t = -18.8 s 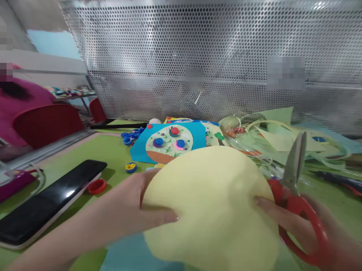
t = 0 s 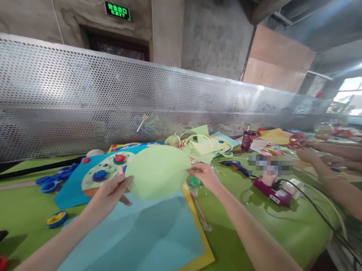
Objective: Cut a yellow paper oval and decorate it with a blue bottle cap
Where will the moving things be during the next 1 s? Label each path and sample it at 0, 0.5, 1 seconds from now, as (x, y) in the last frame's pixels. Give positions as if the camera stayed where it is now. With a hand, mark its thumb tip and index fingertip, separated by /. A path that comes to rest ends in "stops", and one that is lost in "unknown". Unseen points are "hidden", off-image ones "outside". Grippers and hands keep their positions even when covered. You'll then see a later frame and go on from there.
yellow paper oval: (158, 172) (148, 196) (147, 192)
right hand: (194, 169)/(193, 170) (189, 177)/(185, 169) (180, 184)/(178, 183)

